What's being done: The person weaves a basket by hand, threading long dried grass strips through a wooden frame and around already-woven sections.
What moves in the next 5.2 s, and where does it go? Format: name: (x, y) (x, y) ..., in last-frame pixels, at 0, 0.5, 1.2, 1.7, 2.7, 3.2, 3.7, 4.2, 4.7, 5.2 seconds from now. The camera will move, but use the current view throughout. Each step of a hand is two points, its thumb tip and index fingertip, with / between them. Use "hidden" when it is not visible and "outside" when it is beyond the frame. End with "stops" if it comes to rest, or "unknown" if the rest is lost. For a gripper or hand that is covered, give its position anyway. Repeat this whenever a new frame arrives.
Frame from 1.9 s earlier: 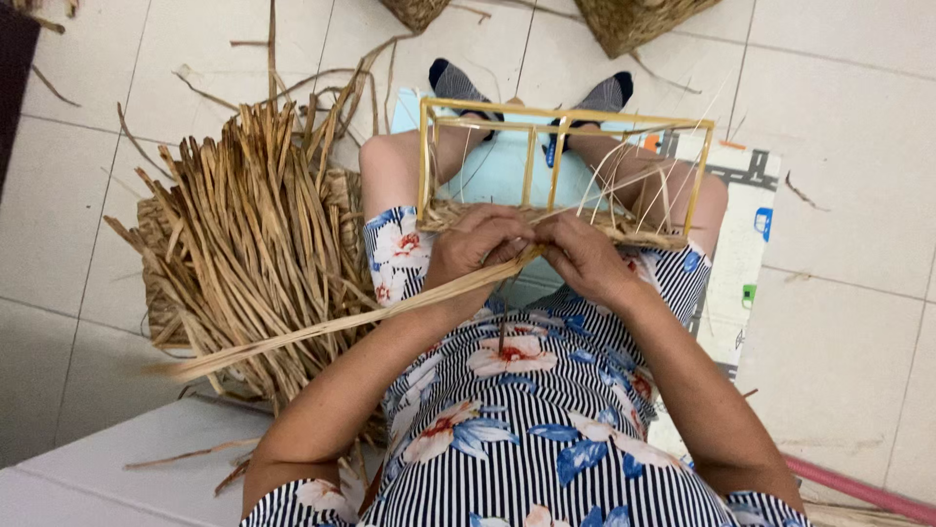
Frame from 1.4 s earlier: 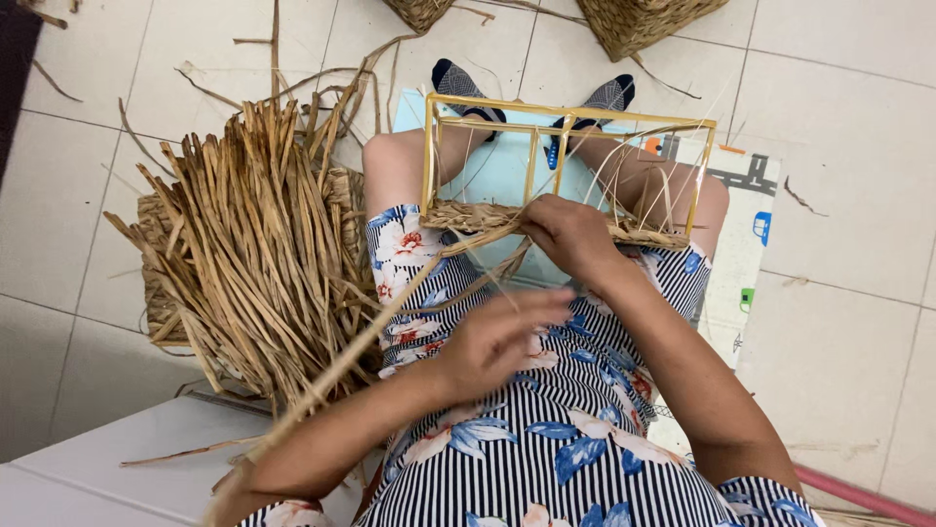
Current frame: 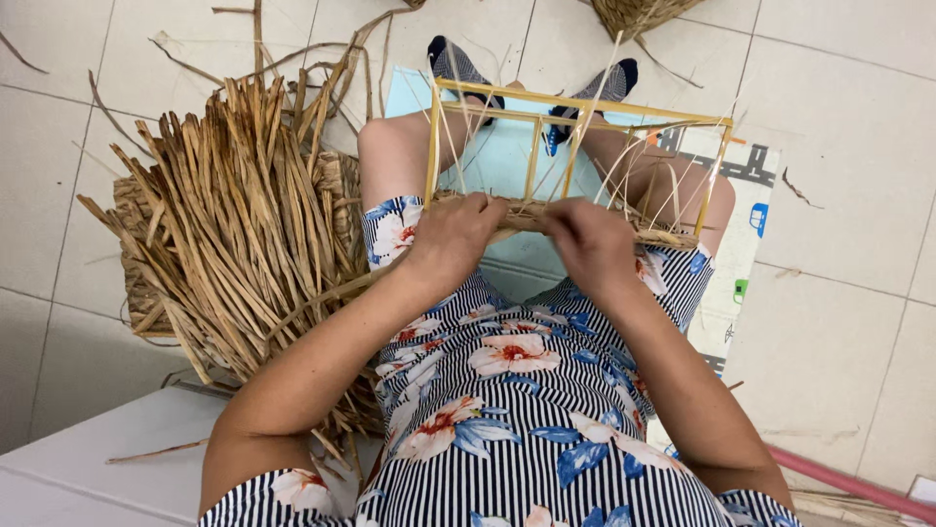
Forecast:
long dried grass strip: (358, 284) (365, 283) (341, 261) (363, 288) (351, 245) (339, 240) (348, 289) (335, 245) (348, 293) (346, 296)
long dried grass strip: (498, 240) (466, 237) (459, 232) (456, 230) (466, 235) (472, 237) (381, 194) (442, 122) (338, 228) (313, 221)
left hand: (485, 224)/(494, 213) (492, 299)/(506, 279) (513, 229)/(524, 215) (497, 288)/(520, 274) (473, 261)/(482, 249) (452, 205)/(458, 200) (491, 223)/(499, 211) (500, 208)/(493, 202) (509, 226)/(506, 224) (480, 208)/(482, 219)
right hand: (551, 211)/(559, 207) (523, 231)/(528, 218) (538, 251)/(530, 233) (512, 226)/(512, 217) (526, 208)/(522, 206) (500, 230)/(509, 215) (520, 229)/(523, 222) (518, 235)/(526, 227) stops

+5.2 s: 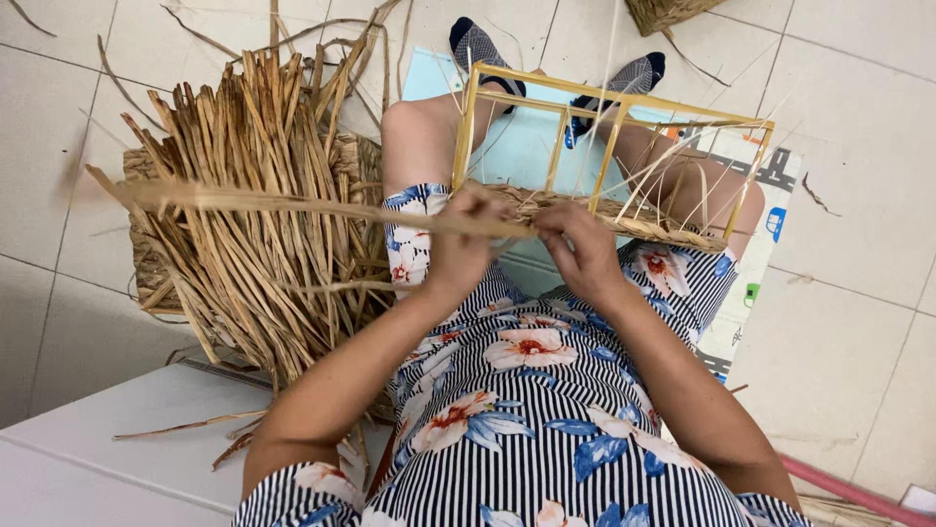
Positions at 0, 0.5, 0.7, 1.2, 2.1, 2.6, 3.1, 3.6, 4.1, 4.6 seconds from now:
long dried grass strip: (358, 285) (368, 279) (365, 279) (364, 253) (332, 249) (330, 225) (338, 234) (322, 236) (337, 246) (341, 248)
long dried grass strip: (329, 206) (492, 263) (493, 260) (497, 256) hidden hidden hidden (460, 173) (702, 234) (554, 381)
left hand: (501, 203)/(501, 214) (489, 238)/(490, 208) (476, 219)/(481, 207) (469, 244)/(478, 234) (477, 214)/(482, 208) (454, 215)/(469, 204) (470, 256)/(477, 236) (481, 230)/(495, 221) (485, 211)/(496, 207) (526, 220)/(530, 217)
right hand: (540, 235)/(540, 226) (529, 235)/(522, 219) (530, 236)/(521, 218) (539, 204)/(533, 201) (531, 209)/(524, 206) (509, 234)/(503, 212) (512, 233)/(514, 223) (523, 239)/(527, 229) (523, 244)/(528, 233) (531, 255)/(528, 241)

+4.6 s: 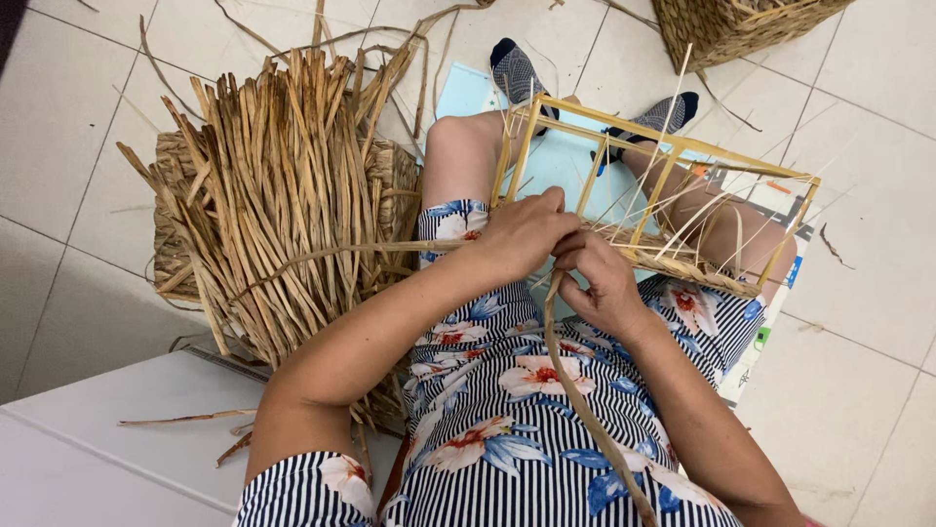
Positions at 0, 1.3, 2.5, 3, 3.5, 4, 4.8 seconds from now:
long dried grass strip: (373, 246) (367, 299) (398, 292) stops
long dried grass strip: (578, 403) (389, 242) (433, 229) (433, 229) (433, 229) (428, 224) (423, 217)
long dried grass strip with reddish tip: hidden hidden (277, 180) (334, 89) (529, 199) (377, 219) (364, 235)
left hand: (557, 239)/(562, 236) (504, 256)/(506, 236) (290, 209)/(286, 211) (312, 154)/(324, 146) (406, 231)/(414, 227) (540, 250)/(542, 188) (545, 254)/(552, 233)
right hand: (560, 274)/(560, 260) (551, 234)/(555, 235) (544, 299)/(549, 293) (640, 220)/(633, 212) (688, 181)/(685, 176) (574, 218)/(579, 201) (553, 276)/(551, 267)

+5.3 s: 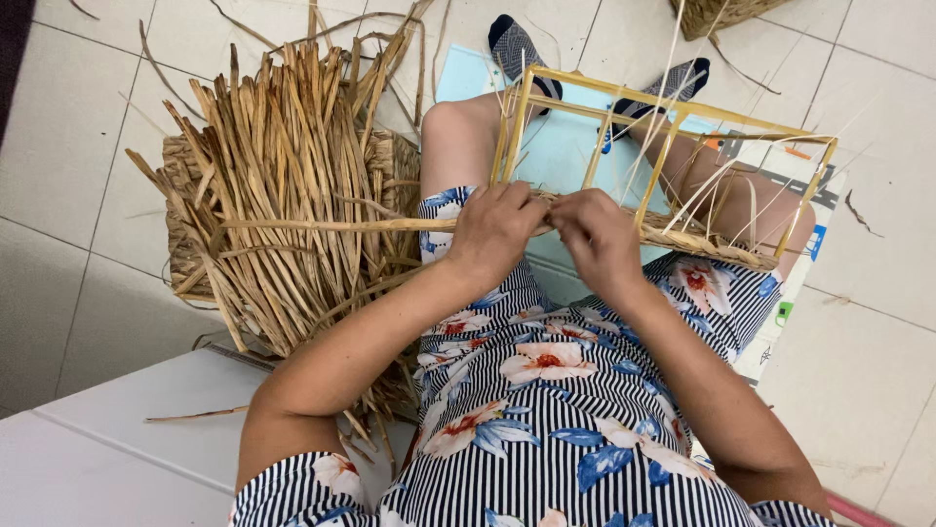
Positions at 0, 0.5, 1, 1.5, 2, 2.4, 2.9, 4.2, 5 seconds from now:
long dried grass strip: (388, 284) (388, 284) (388, 284) (379, 253) (372, 216) (367, 229) (358, 300) (308, 229) (423, 136)
long dried grass strip: (388, 209) (409, 213) hidden hidden hidden hidden hidden hidden hidden
long dried grass strip with reddish tip: (358, 225) (357, 235) (360, 237) (358, 223) (357, 215) (505, 170) (362, 148) (285, 235) (328, 45)
left hand: (538, 223)/(537, 214) (534, 228)/(539, 220) (525, 248)/(537, 227) (529, 231)/(527, 218) (509, 213)/(507, 206) (517, 194)/(523, 183) (502, 206)/(515, 226) (495, 207)/(496, 202) (497, 206)/(503, 198)
right hand: (562, 223)/(559, 214) (553, 253)/(551, 249) (559, 200)/(560, 202) (558, 201)/(556, 203) (537, 219)/(542, 210) (541, 215)/(548, 210) (531, 210)/(532, 198) (550, 197)/(564, 188) (521, 209)/(534, 190)

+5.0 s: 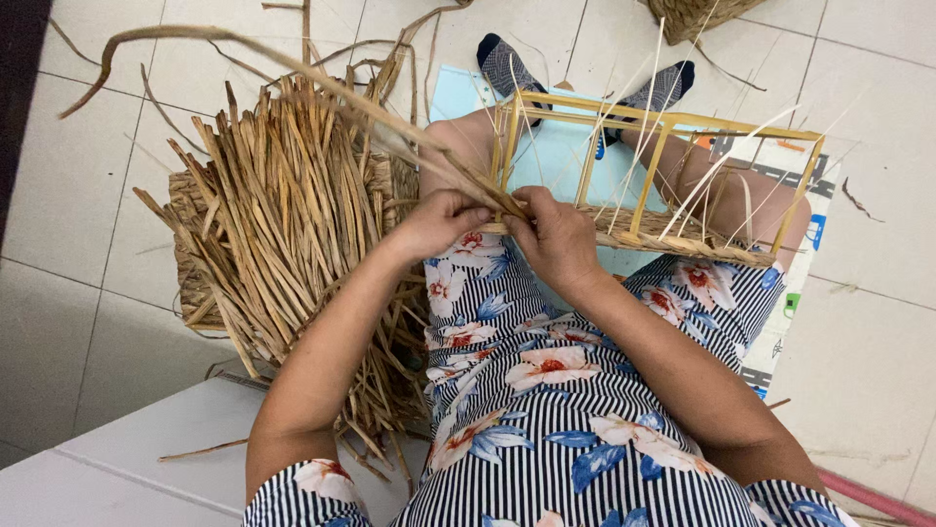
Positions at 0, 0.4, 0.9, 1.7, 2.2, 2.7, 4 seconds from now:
yellow basket frame with partly woven base: (648, 181) (651, 181) (644, 183) (639, 181) (632, 182) (639, 176) (630, 171)
long dried grass strip: (409, 154) (504, 108) (512, 138) (372, 91) (342, 181) (389, 247) (333, 272)
long dried grass strip with reddish tip: (314, 76) (503, 72) (556, 79) (545, 84) (507, 113) (356, 213) (279, 201)
left hand: (486, 215)/(492, 208) (507, 175)/(505, 142) (458, 210)/(459, 200) (423, 186)/(372, 144) (395, 197)/(362, 183) (291, 216)/(319, 223) (442, 210)/(437, 205)
right hand: (507, 217)/(519, 198) (507, 207)/(513, 200) (503, 210)/(506, 197) (503, 209)/(499, 191) (499, 205)/(494, 181) (493, 202)/(488, 181) (468, 209)/(475, 204)

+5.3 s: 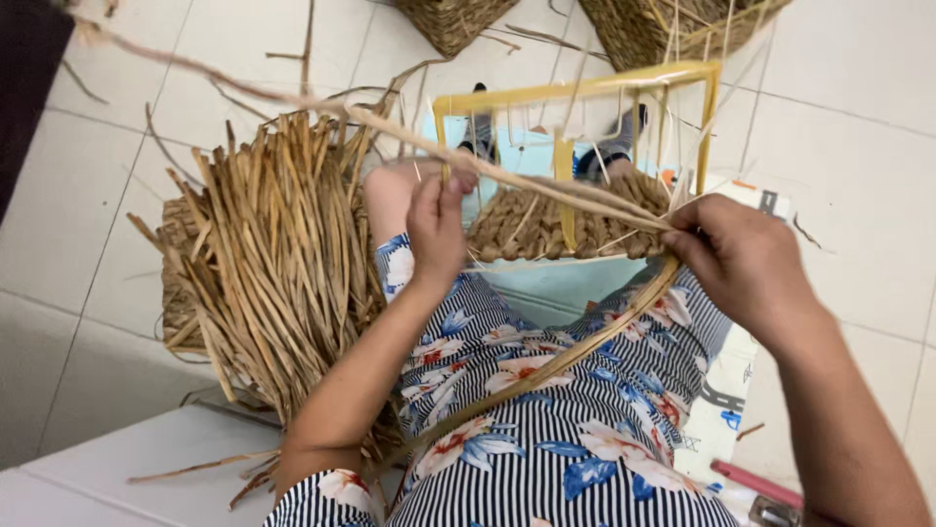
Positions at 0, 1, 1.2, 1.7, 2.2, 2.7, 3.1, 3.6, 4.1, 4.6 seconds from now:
yellow basket frame with partly woven base: (573, 168) (601, 211) (600, 204) (581, 193) (573, 197) (578, 195) (571, 192) (572, 195) (583, 186) (577, 192)
long dried grass strip: (548, 369) (546, 355) (549, 350) (565, 327) (614, 306) (570, 333) (625, 286) (455, 243) (456, 222) (609, 312)
long dried grass strip with reddish tip: (395, 132) (485, 152) (461, 161) (578, 196) (475, 269) (442, 285) (457, 246) (448, 228) (430, 212) (399, 212)
left hand: (455, 180)/(467, 183) (526, 204)/(518, 206) (498, 214)/(479, 175) (649, 251)/(645, 254) (627, 277)/(633, 268) (608, 257)/(616, 246) (614, 317)/(603, 297) (580, 239)/(581, 233) (594, 275)/(603, 250) (596, 342)/(589, 318)
right hand: (668, 237)/(681, 230) (668, 271)/(679, 269) (667, 263)/(678, 254) (658, 263)/(667, 257) (637, 256)/(644, 255) (644, 256)/(636, 250) (644, 241)/(637, 236) (646, 243)/(661, 241) (624, 250)/(632, 243) (622, 249)/(635, 245)

